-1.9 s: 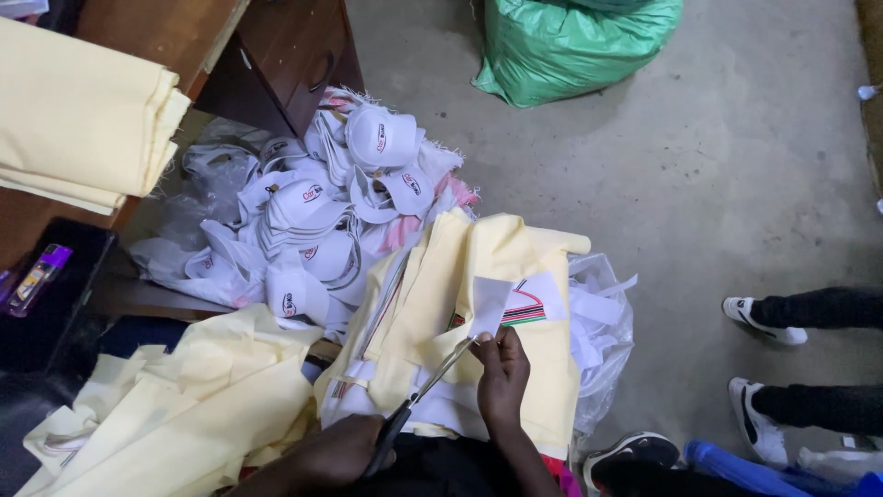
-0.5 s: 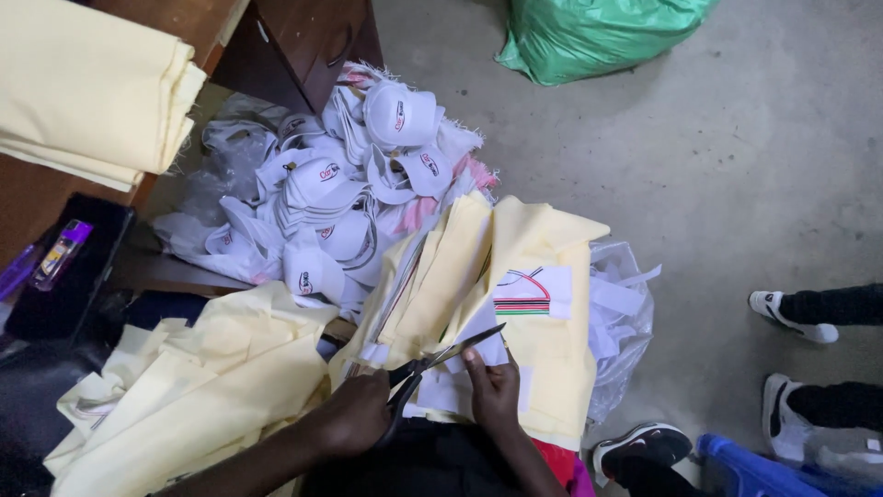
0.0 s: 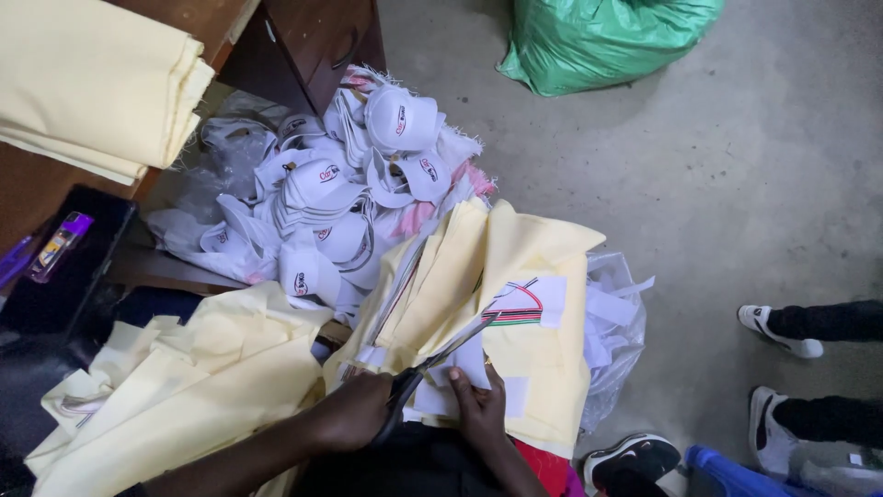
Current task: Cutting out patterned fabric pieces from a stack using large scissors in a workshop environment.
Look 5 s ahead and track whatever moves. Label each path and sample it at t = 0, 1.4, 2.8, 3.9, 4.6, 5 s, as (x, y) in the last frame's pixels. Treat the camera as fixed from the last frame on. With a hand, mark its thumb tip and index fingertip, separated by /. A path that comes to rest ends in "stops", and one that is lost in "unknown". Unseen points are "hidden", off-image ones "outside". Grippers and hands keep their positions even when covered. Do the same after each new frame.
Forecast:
large black-handled scissors: (422, 367) (477, 270) (496, 266) (437, 268) (440, 265) (403, 389)
yellow embroidered fabric piece: (524, 315) (494, 316) (552, 296) (512, 304) (521, 298) (522, 297)
left hand: (400, 408)/(400, 413) (454, 304)/(449, 291) (514, 321)/(502, 310) (449, 307)/(421, 294) (452, 308)/(429, 301) (377, 439)/(357, 444)
right hand: (454, 369)/(455, 356) (541, 325)/(532, 329) (538, 324)/(533, 353) (449, 308)/(443, 317) (473, 303)/(473, 299) (466, 294)/(468, 289)

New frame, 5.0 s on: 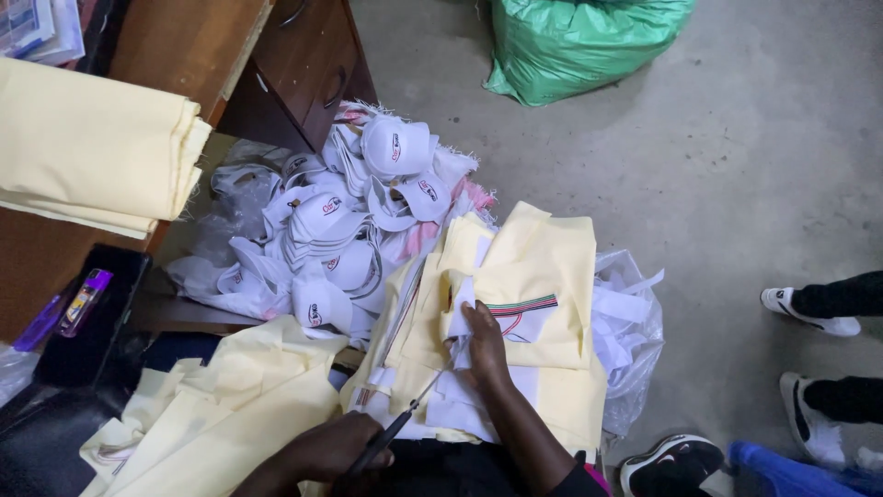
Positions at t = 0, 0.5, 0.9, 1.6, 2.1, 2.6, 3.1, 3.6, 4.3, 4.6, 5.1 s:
large black-handled scissors: (413, 406) (407, 374) (401, 368) (381, 392) (409, 267) (416, 270) (433, 277) (409, 291) (399, 397) (408, 382) (411, 372)
yellow embroidered fabric piece: (521, 304) (520, 299) (519, 301) (521, 293) (507, 298) (507, 297) (506, 301) (501, 301) (502, 304) (500, 302) (493, 305)
left hand: (391, 458)/(372, 464) (393, 425)/(388, 404) (380, 411)/(371, 421) (380, 416)/(378, 416) (437, 316)/(430, 312) (446, 320)/(440, 324) (440, 333)/(436, 311) (412, 341)/(402, 340) (375, 472)/(360, 478) (388, 438)/(382, 440) (391, 426)/(377, 434)
right hand: (466, 306)/(469, 301) (464, 307)/(458, 318) (458, 314)/(455, 328) (475, 310)/(464, 307) (449, 335)/(449, 338) (459, 335)/(481, 347) (449, 345)/(471, 356) (449, 334)/(459, 348) (454, 320)/(440, 321) (447, 335)/(430, 334) (435, 352)/(418, 344)

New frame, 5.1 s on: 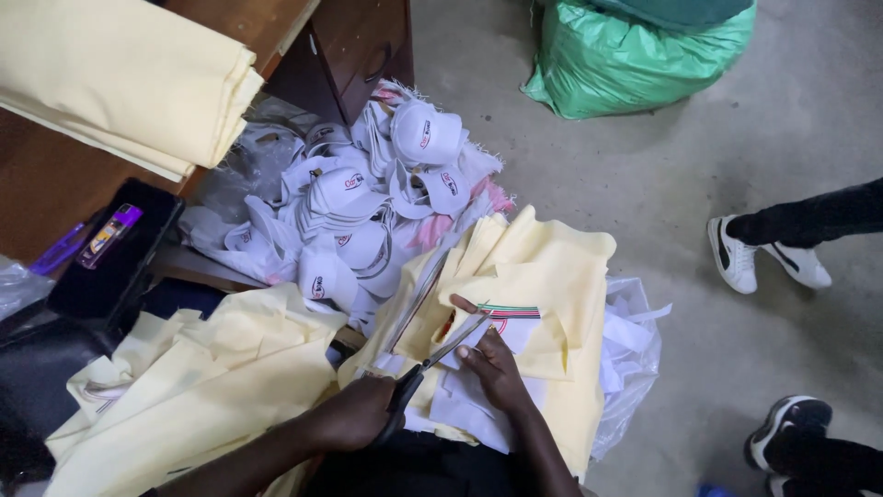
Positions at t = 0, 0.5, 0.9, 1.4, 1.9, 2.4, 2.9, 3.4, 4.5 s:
large black-handled scissors: (426, 364) (426, 350) (472, 281) (247, 400) (403, 286) (548, 303) (547, 306) (486, 274) (543, 226)
yellow embroidered fabric piece: (524, 312) (513, 314) (500, 319) (307, 385) (270, 350) stops
yellow embroidered fabric piece: hidden hidden hidden (502, 319) (502, 319) (508, 332) (508, 335) (519, 336) (517, 332)
white backing offcuts: hidden (444, 358) (566, 334) (612, 388) hidden hidden hidden hidden hidden
long white backing strip: hidden hidden hidden hidden hidden (533, 347) (801, 434) (599, 369) hidden
left hand: (398, 415)/(385, 420) (404, 397)/(398, 403) (465, 327)/(447, 286) (262, 394)/(262, 387) (415, 317)/(410, 299) (522, 324)/(517, 312) (517, 326)/(515, 311) (480, 317)/(474, 308) (531, 274)/(528, 259)
right hand: (458, 349)/(440, 338) (443, 367)/(428, 355) (561, 339)/(556, 328) (624, 360)/(621, 374) (551, 333)/(559, 338) (531, 339)/(534, 341) (794, 445)/(810, 432) (572, 350)/(579, 349) (529, 280)/(567, 251)

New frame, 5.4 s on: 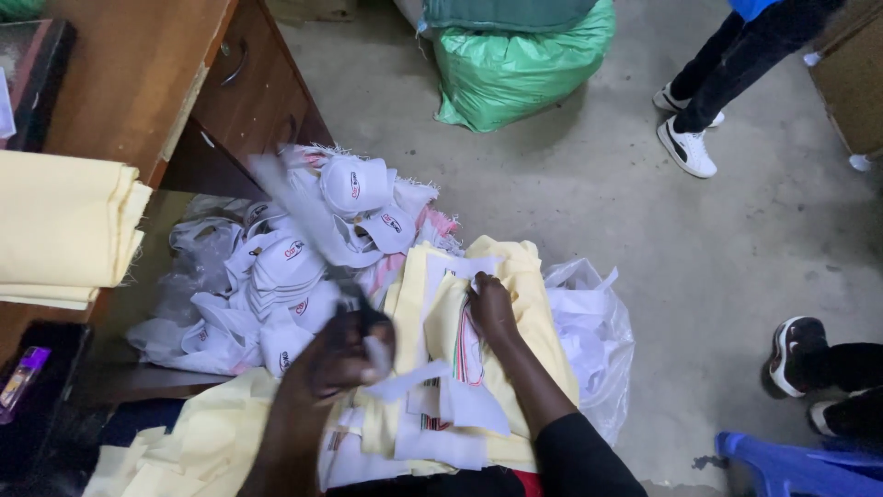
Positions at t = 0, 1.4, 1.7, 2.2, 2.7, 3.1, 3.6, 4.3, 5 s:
large black-handled scissors: (345, 280) (457, 409) (450, 370) (419, 364) (392, 324) (401, 420) (386, 421) (380, 389) (352, 321)
yellow embroidered fabric piece: (469, 345) (462, 348) (465, 343) (483, 344) (484, 352) (476, 347) (474, 356) (466, 365) (439, 388)
white backing scraps: (407, 380) (491, 385) hidden hidden hidden hidden hidden hidden (447, 434)
left hand: (384, 368)/(374, 340) (419, 443)/(423, 398) (435, 397)/(430, 386) (445, 427)/(427, 401) (417, 372)/(409, 355) (390, 479)/(393, 490) (385, 483)/(381, 486) (388, 439)/(382, 435) (358, 358)/(354, 347)
right hand: (473, 293)/(477, 288) (501, 403)/(489, 373) (454, 405)/(447, 385) (504, 327)/(496, 334) (453, 341)/(452, 360) (444, 308)/(436, 312) (433, 311)/(422, 311) (405, 370)/(415, 374) (444, 442)/(435, 430)

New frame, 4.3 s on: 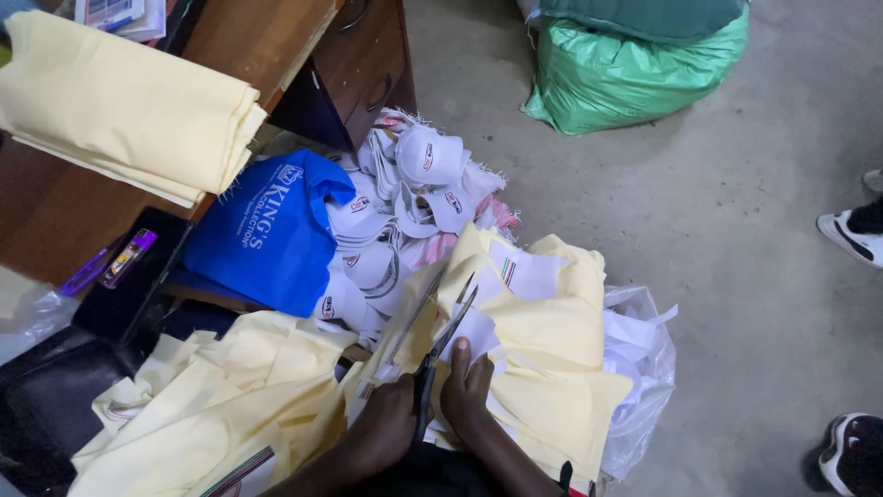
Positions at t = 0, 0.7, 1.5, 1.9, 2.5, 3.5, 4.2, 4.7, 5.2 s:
large black-handled scissors: (432, 358) (423, 286) (451, 286) (499, 297) (478, 288) (438, 422) (433, 429) (438, 424) (451, 404)
yellow embroidered fabric piece: (517, 359) (491, 374) (508, 373) (555, 375) (558, 374) (570, 373) stops
white backing scraps: hidden (486, 419) (541, 359) (502, 373) (502, 372) hidden hidden hidden hidden
left hand: (430, 406)/(423, 401) (421, 323)/(419, 311) (455, 337)/(444, 331) (492, 355)/(486, 346) (486, 342)/(488, 343) (398, 472)/(383, 469) (384, 476)/(377, 474) (391, 470)/(374, 465) (417, 454)/(413, 455)
right hand: (456, 347)/(464, 354) (483, 426)/(473, 412) (550, 368)/(542, 344) (487, 366)/(493, 371) (478, 366)/(483, 368) (534, 350)/(530, 372) (539, 351)/(525, 358) (535, 348)/(522, 355) (530, 352)/(524, 372)

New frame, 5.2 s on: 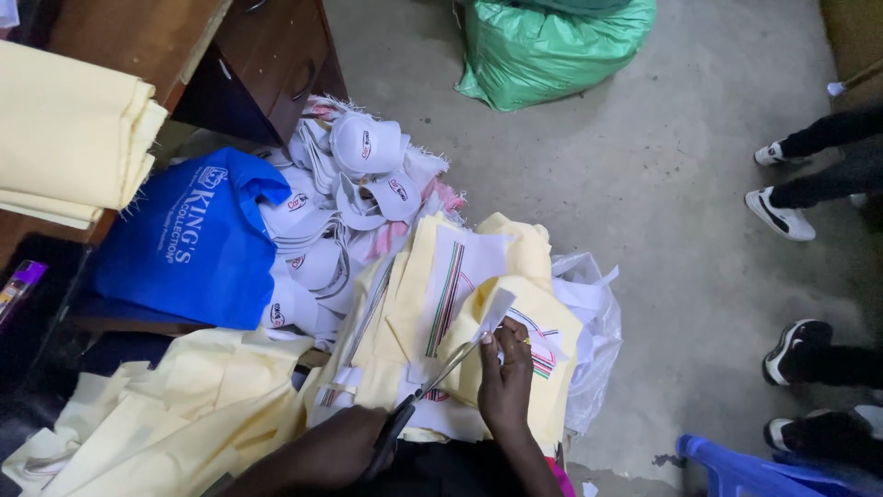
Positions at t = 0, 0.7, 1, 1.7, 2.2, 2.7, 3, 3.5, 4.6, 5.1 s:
large black-handled scissors: (417, 396) (432, 385) (431, 380) (388, 403) (392, 393) (403, 389) (406, 386) (422, 370) (193, 429) hidden
yellow embroidered fabric piece: (530, 348) (519, 350) (523, 348) (519, 357) (516, 353) (516, 356) (514, 356) (510, 358) (223, 402) (223, 402)
white backing scraps: hidden hidden hidden hidden hidden hidden hidden (469, 389) (585, 350) (579, 308)
left hand: (388, 453)/(384, 455) (408, 445)/(396, 441) (384, 423)/(381, 416) (353, 440)/(347, 436) (365, 436)/(358, 422) (372, 431)/(353, 434) (376, 426)/(363, 420) (383, 407)/(376, 408) (243, 394)/(236, 396) unknown
right hand: (488, 334)/(485, 354) (467, 365)/(458, 375) (485, 365)/(473, 352) (492, 365)/(488, 365) (481, 362)/(469, 357) (469, 369)/(469, 365) (463, 372)/(468, 383) (455, 383)/(465, 394) (585, 349)/(589, 347) (584, 310)/(585, 313)

